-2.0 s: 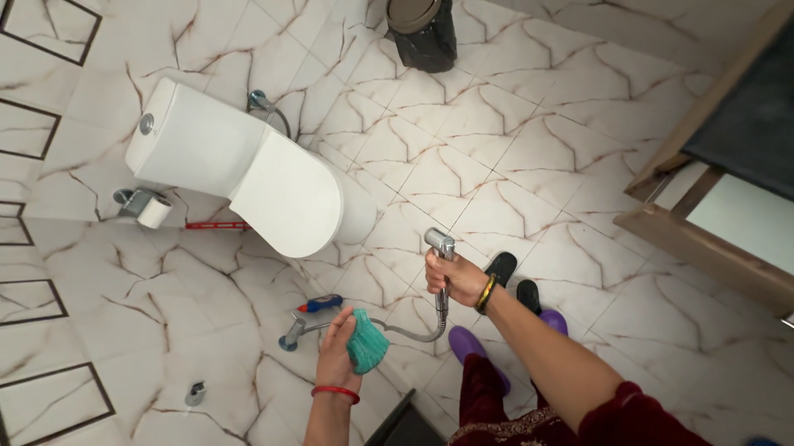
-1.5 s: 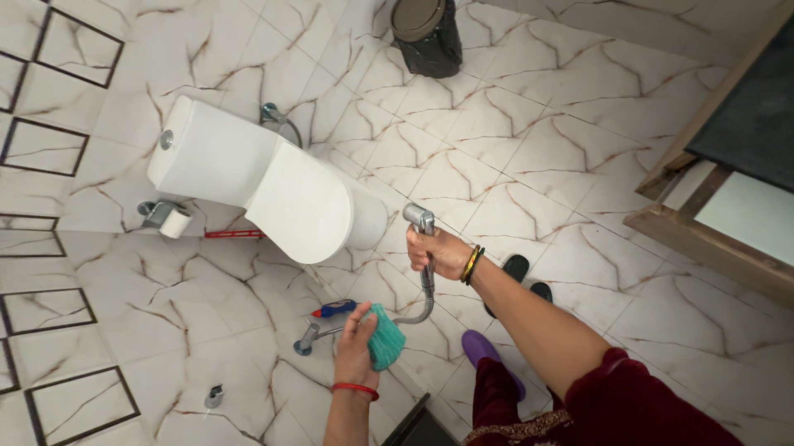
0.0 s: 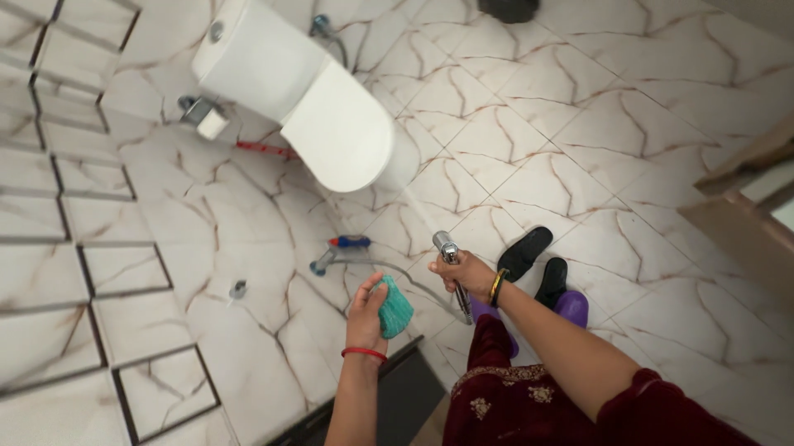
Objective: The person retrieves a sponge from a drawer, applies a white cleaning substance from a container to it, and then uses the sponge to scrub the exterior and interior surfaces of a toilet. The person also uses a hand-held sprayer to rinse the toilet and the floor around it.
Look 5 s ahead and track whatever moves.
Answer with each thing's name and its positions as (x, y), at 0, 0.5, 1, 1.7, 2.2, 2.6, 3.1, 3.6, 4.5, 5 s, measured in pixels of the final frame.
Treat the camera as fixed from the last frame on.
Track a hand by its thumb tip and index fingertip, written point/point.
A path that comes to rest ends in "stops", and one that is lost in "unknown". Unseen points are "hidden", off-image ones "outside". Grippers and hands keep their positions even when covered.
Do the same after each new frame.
teal scrub sponge: (395, 308) (358, 350) (320, 362) (291, 366) (283, 367) (278, 368) (288, 363) (294, 331) (284, 283) (300, 300)
chrome hand-held sprayer: (450, 259) (404, 300) (325, 316) (260, 304) (238, 287) (230, 285) (246, 290) (263, 295) (271, 306) (299, 300)
left hand: (383, 288)/(382, 276) (339, 330)/(341, 320) (298, 351)/(301, 338) (272, 356)/(275, 343) (265, 357)/(268, 344) (260, 360)/(264, 346) (269, 354)/(272, 341) (275, 320)/(276, 311) (280, 274)/(269, 270) (293, 290)/(285, 285)
right hand: (429, 265)/(441, 272) (391, 317)/(411, 312) (321, 337)/(342, 325) (263, 321)/(280, 305) (241, 305)/(259, 289) (231, 302)/(248, 284) (248, 307)/(265, 293) (265, 311)/(282, 297) (273, 321)/(289, 312) (300, 314)/(315, 306)

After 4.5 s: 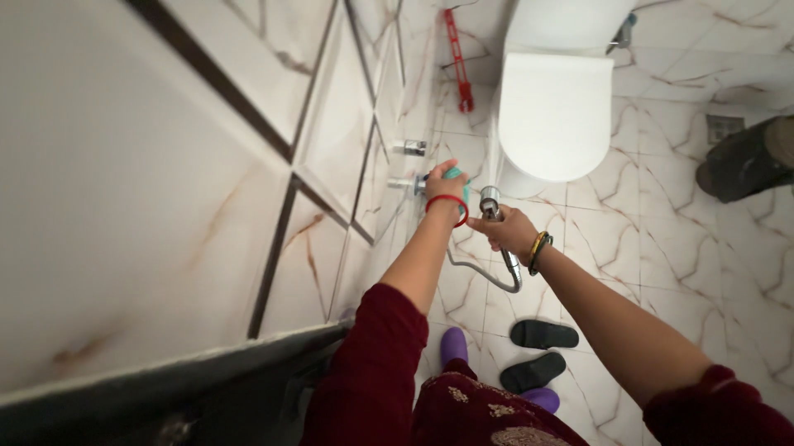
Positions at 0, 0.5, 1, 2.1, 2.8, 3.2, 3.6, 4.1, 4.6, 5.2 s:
teal scrub sponge: (457, 186) (446, 212) (457, 224) (448, 201) (468, 175) (499, 165) (500, 151) (524, 88) (505, 78) (505, 83)
chrome hand-held sprayer: (493, 211) (501, 228) (504, 220) (425, 123) stops
white toilet lid with seat: (556, 115) (556, 115) (556, 115) (556, 115) (556, 115) (556, 115) (557, 116) outside outside outside
left hand: (467, 177)/(455, 162) (455, 200)/(445, 186) (463, 211)/(453, 198) (452, 186)/(441, 176) (463, 157)/(455, 148) (505, 153)/(499, 149) (507, 141)/(502, 138) (532, 76)/(529, 73) (512, 65)/(508, 65) (511, 71)/(507, 69)
right hand: (469, 221)/(488, 228) (479, 235)/(495, 243) (480, 231)/(497, 236) (425, 140)/(415, 128) (453, 137)/(447, 121) (530, 198)/(532, 196) (545, 189)/(540, 196) outside outside (609, 36)/(606, 32)

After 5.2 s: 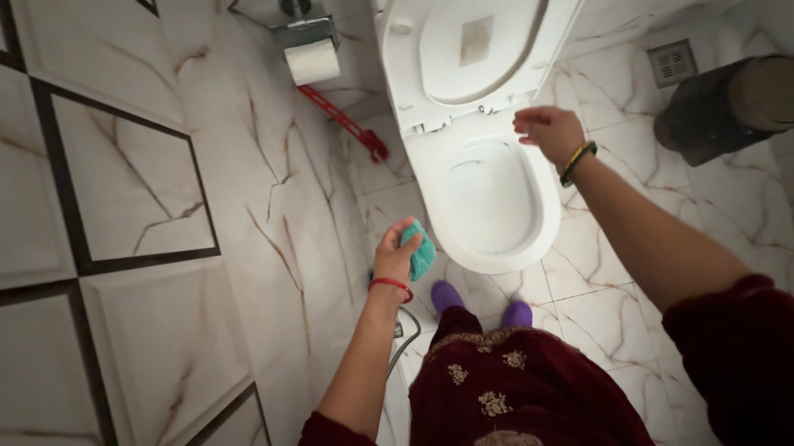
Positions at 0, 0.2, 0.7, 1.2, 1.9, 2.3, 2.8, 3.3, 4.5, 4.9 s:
teal scrub sponge: (418, 250) (429, 239) (446, 212) (534, 92) (565, 64) (537, 126) (547, 190) (568, 243) (658, 184) (658, 163)
left hand: (420, 235)/(412, 220) (416, 222)/(413, 213) (417, 200)/(428, 189) (504, 80)/(504, 72) (553, 42)/(534, 48) (518, 108)/(503, 114) (531, 176)/(510, 176) (556, 232)/(531, 228) (653, 169)/(604, 178) (652, 147)/(603, 160)
right hand: (527, 123)/(519, 114) (531, 133)/(522, 125) outside outside outside/(452, 0) outside outside (548, 164)/(533, 171) (608, 129)/(586, 140) (606, 129)/(584, 143)

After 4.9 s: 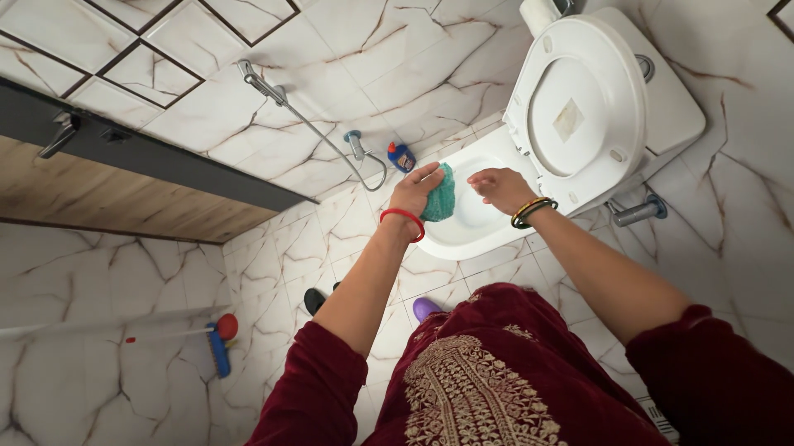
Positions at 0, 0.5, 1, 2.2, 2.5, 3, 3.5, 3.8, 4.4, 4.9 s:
teal scrub sponge: (439, 195) (449, 196) (443, 197) (413, 211) (412, 214) (354, 225) (268, 223) (254, 234) (261, 230) (325, 241)
chrome hand-held sprayer: (258, 82) (258, 82) (258, 82) (258, 82) (258, 82) (258, 82) (258, 82) (268, 72) (273, 128) (440, 217)
left hand: (440, 172)/(439, 165) (451, 174)/(450, 168) (445, 175)/(444, 169) (411, 190)/(412, 183) (408, 194)/(410, 187) (339, 210)/(345, 199) (251, 213)/(257, 203) (240, 228)/(248, 221) (246, 222)/(256, 216) (310, 231)/(318, 221)
right hand: (476, 187)/(470, 184) (482, 188)/(477, 186) (494, 182)/(482, 182) (489, 181)/(482, 182) (500, 186)/(494, 182) (470, 166)/(469, 163) (310, 128)/(317, 112) (280, 92)/(287, 75) (294, 141)/(305, 143) (447, 211)/(454, 223)

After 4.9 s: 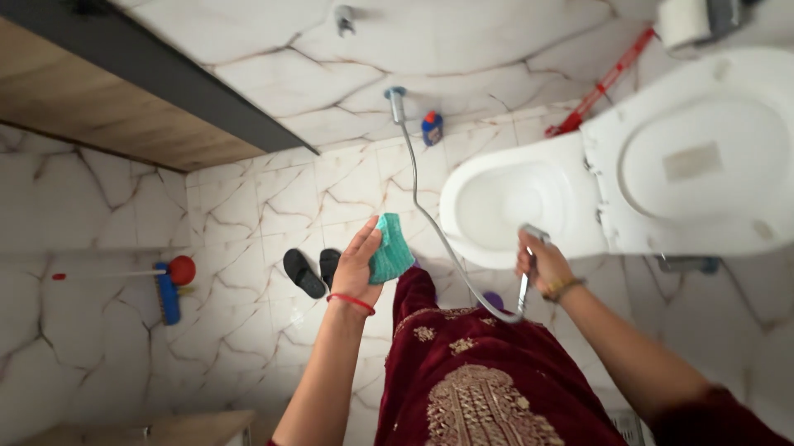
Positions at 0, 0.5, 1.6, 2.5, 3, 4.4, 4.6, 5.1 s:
teal scrub sponge: (390, 249) (431, 272) (381, 346) (301, 434) outside outside outside outside
chrome hand-held sprayer: (531, 248) (553, 261) (435, 274) (386, 282) (408, 271) (374, 399) (364, 381) (362, 349)
left hand: (375, 233)/(379, 218) (422, 254)/(424, 238) (362, 334)/(366, 316) (279, 434)/(283, 407) outside/(299, 445) outside outside outside
right hand: (525, 234)/(527, 249) (535, 231)/(540, 253) (419, 279)/(447, 279) (382, 284)/(413, 276) (404, 277)/(432, 269) (384, 400)/(396, 365) (371, 384)/(387, 350) (368, 354)/(385, 324)

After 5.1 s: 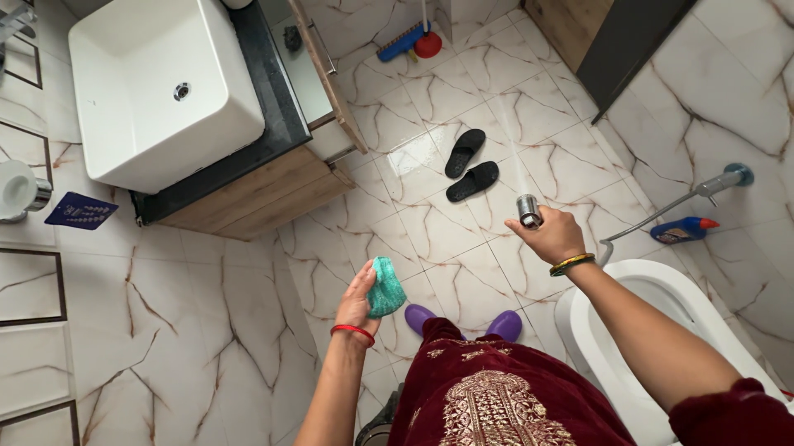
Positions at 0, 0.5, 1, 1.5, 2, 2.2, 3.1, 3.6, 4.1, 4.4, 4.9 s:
teal scrub sponge: (385, 289) (428, 255) (454, 248) (426, 272) (362, 325) (342, 348) (303, 410) outside outside outside (368, 443)
chrome hand-held sprayer: (530, 216) (542, 223) (591, 241) (594, 268) (496, 285) (481, 289) (508, 287) (518, 282) (526, 284) (544, 265) (573, 254)
left hand: (371, 271)/(375, 260) (419, 237)/(422, 226) (449, 229)/(452, 220) (416, 255)/(419, 246) (345, 313)/(348, 303) (322, 340)/(325, 329) (276, 412)/(281, 395) outside/(320, 436) outside outside/(335, 438) outside/(339, 428)
right hand: (507, 224)/(536, 232) (519, 230)/(547, 240) (563, 245)/(592, 261) (569, 275)/(595, 293) (482, 302)/(506, 306) (470, 308)/(490, 308) (494, 299)/(511, 297) (508, 296)/(526, 289) (517, 301)/(536, 291) (533, 285)/(557, 281) (557, 271)/(582, 269)

